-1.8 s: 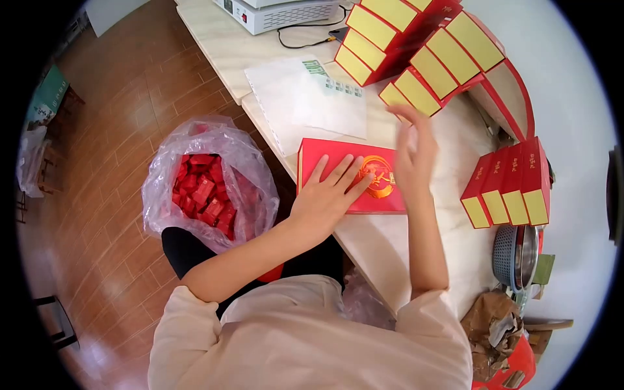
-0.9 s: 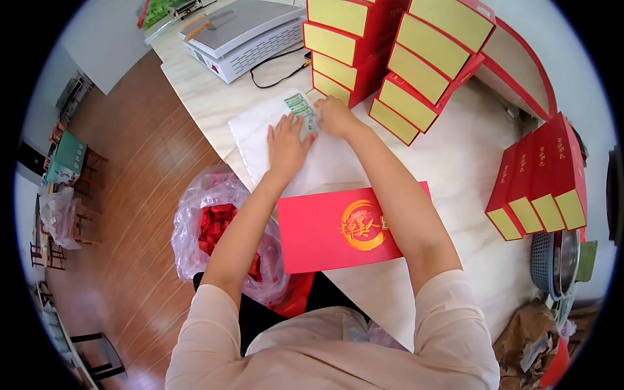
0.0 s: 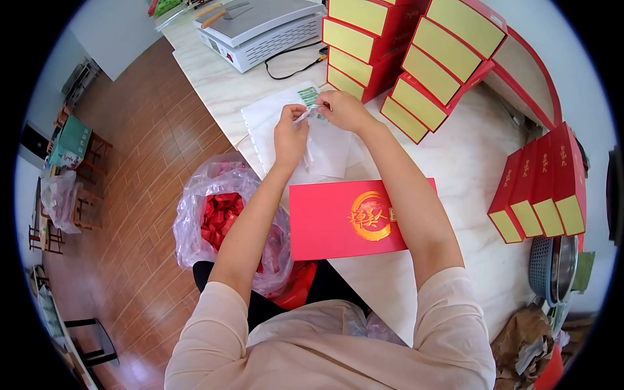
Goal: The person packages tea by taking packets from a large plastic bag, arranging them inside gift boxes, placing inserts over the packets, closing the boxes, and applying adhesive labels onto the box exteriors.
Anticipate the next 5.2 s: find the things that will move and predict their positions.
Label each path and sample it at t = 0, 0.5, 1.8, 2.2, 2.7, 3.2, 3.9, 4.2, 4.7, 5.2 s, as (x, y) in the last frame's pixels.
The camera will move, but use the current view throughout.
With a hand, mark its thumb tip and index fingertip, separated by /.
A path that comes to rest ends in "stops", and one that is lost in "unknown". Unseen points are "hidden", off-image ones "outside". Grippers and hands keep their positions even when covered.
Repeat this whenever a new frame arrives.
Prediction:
red gift box: (361, 219) (361, 219) (361, 219) (389, 269) (398, 279) (399, 275) (402, 277) (400, 275) (404, 275) (408, 270)
white QR code label: (312, 110) (310, 108) (324, 89) (322, 142) (359, 260) stops
small backing sheet with QR labels: (327, 144) (319, 149) (366, 132) stops
left hand: (306, 119)/(303, 107) (308, 114)/(305, 110) (278, 136)/(290, 130) (341, 244)/(351, 231) (337, 245)/(360, 244) (336, 247)/(359, 243) (352, 260)/(360, 243) (358, 261)/(363, 245) (350, 234)/(360, 235) (349, 251)/(364, 245)
right hand: (320, 112)/(320, 108) (312, 113)/(311, 106) (330, 85)/(329, 83) (337, 134)/(335, 118) (374, 255)/(376, 240) (367, 256)/(368, 240) (367, 254)/(368, 237) (391, 239)/(393, 223) (392, 240)/(394, 225) (359, 311)/(376, 295)

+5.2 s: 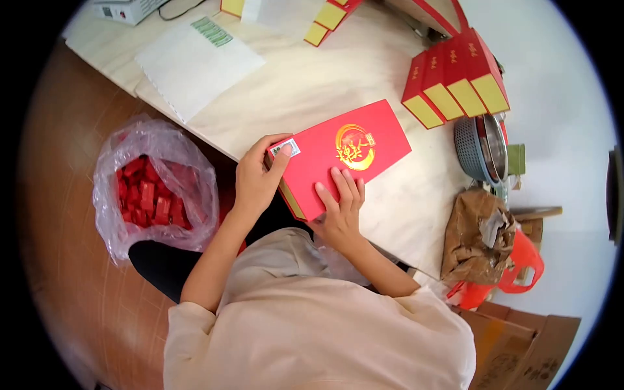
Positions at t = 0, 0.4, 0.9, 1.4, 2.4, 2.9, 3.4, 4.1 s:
red gift box: (338, 158) (376, 99) (329, 109) (329, 109) (329, 109) (329, 109) (329, 109) (320, 110)
green adhesive label: (224, 41) (224, 41) (224, 41) (222, 40) (262, 9) (282, 71) (331, 101) (345, 116)
left hand: (273, 140)/(287, 136) (217, 116)/(243, 109) (204, 80)/(192, 59) (218, 73)/(211, 54) (220, 70)/(215, 53) (250, 74)/(263, 80) (300, 121)/(303, 110) (312, 147)/(316, 137)
right hand: (304, 214)/(316, 184) (362, 146)/(416, 117) (391, 107)/(398, 104) (220, 51)/(230, 37) (260, 8)/(261, 10) (278, 91)/(285, 81) (335, 102)/(334, 99) (341, 115)/(341, 116)

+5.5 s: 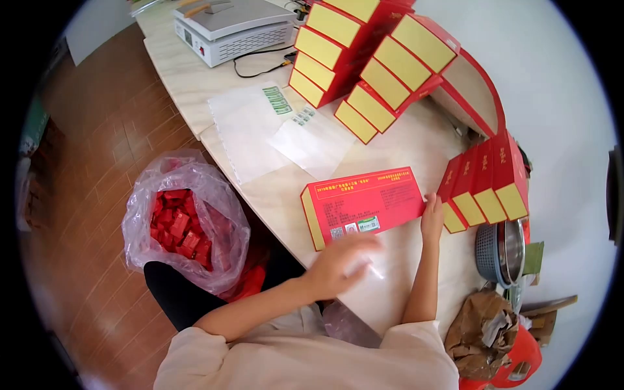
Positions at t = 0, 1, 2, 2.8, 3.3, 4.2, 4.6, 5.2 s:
red gift box: (364, 206) (419, 197) (444, 25) (439, 23) hidden hidden hidden hidden
red gift box: (510, 175) (510, 175) (510, 175) (505, 172) (366, 230) (373, 227) (359, 210) (264, 160)
green adhesive label: (368, 224) (428, 240) hidden hidden hidden hidden hidden hidden
left hand: (367, 261)/(374, 243) (363, 267)/(348, 209) (324, 227)/(327, 212) (323, 225)/(327, 210) (312, 208)/(303, 182) (388, 210)/(398, 159) (319, 209)/(327, 189) (155, 299)/(155, 294)
right hand: (431, 195)/(426, 198) (427, 242)/(430, 214) (457, 25)/(473, 22) (507, 176)/(516, 175) (383, 277)/(412, 231) (411, 247)/(412, 225) (409, 245)/(411, 226) (201, 257)/(193, 247)

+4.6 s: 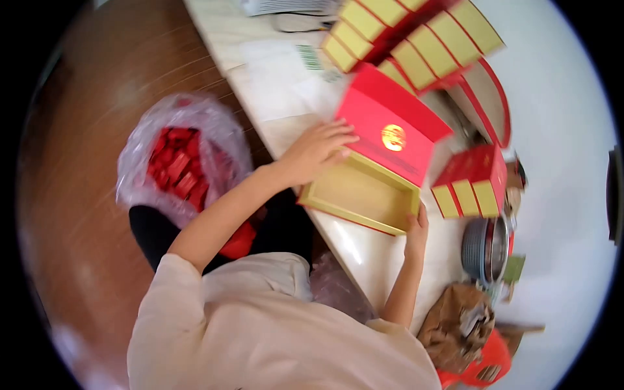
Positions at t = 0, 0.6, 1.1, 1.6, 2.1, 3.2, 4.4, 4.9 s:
red gift box: (372, 166) (370, 146) stops
bunch of red tea packets: hidden hidden hidden hidden (170, 194) (176, 195) (170, 189) (176, 177)
left hand: (340, 153)/(350, 137) (143, 231)/(143, 226) (142, 192)/(144, 189) (150, 186)/(153, 183) (159, 179)/(172, 180) (169, 183)/(167, 198) (162, 176)/(162, 191) (158, 169)/(163, 178)
right hand: (409, 213)/(413, 196) (206, 186)/(201, 173) (188, 184)/(174, 175) (189, 186)/(184, 185) (171, 193)/(160, 190) (179, 180)/(173, 172) (204, 189)/(195, 182) (179, 153)/(181, 156)

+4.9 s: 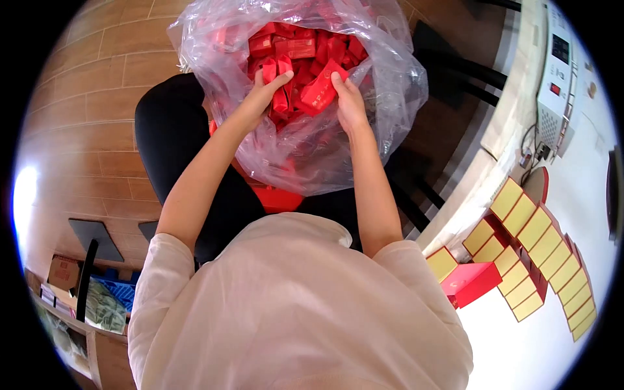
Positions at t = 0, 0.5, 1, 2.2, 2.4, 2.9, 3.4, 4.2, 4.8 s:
bunch of red tea packets: (293, 88) (303, 163) (308, 232) (429, 286) stops
left hand: (288, 71)/(273, 69) (320, 177)/(297, 133) (323, 251)/(321, 200) (451, 292)/(454, 274) (450, 291)/(454, 277) (447, 283)/(460, 275) (327, 125)/(336, 118) (256, 31)/(265, 29) (246, 27)/(255, 21)
right hand: (330, 74)/(324, 73) (329, 141)/(330, 129) (341, 231)/(346, 223) (451, 293)/(449, 281) (449, 290)/(447, 280) (445, 298)/(442, 299) (348, 140)/(347, 134) (257, 29)/(264, 28) (308, 60)/(313, 57)

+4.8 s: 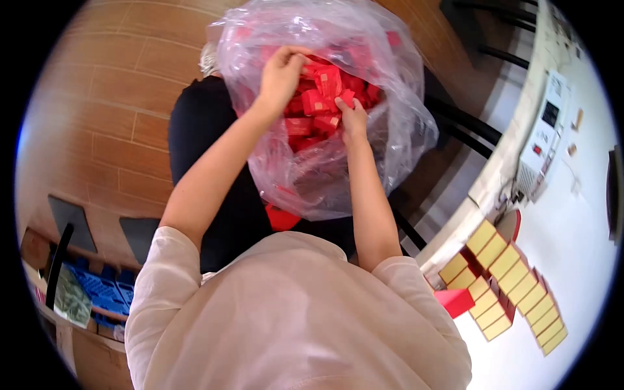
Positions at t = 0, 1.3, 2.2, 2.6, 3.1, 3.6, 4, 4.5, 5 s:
bunch of red tea packets: (341, 101) (344, 214) (341, 224) (313, 224) (321, 240) (322, 253) (342, 280) (416, 327) (407, 319)
left hand: (302, 57)/(310, 54) (332, 221)/(322, 187) (323, 251)/(340, 217) (326, 230)/(317, 194) (331, 238)/(328, 213) (335, 259)/(331, 219) (356, 279)/(357, 252) (431, 331)/(435, 319) (423, 317)/(423, 309)
right hand: (336, 97)/(339, 95) (361, 211)/(359, 206) (365, 207)/(366, 202) (319, 240)/(331, 222) (372, 233)/(372, 221) (345, 249)/(341, 223) (360, 276)/(360, 256) (425, 330)/(429, 319) (421, 317)/(419, 309)

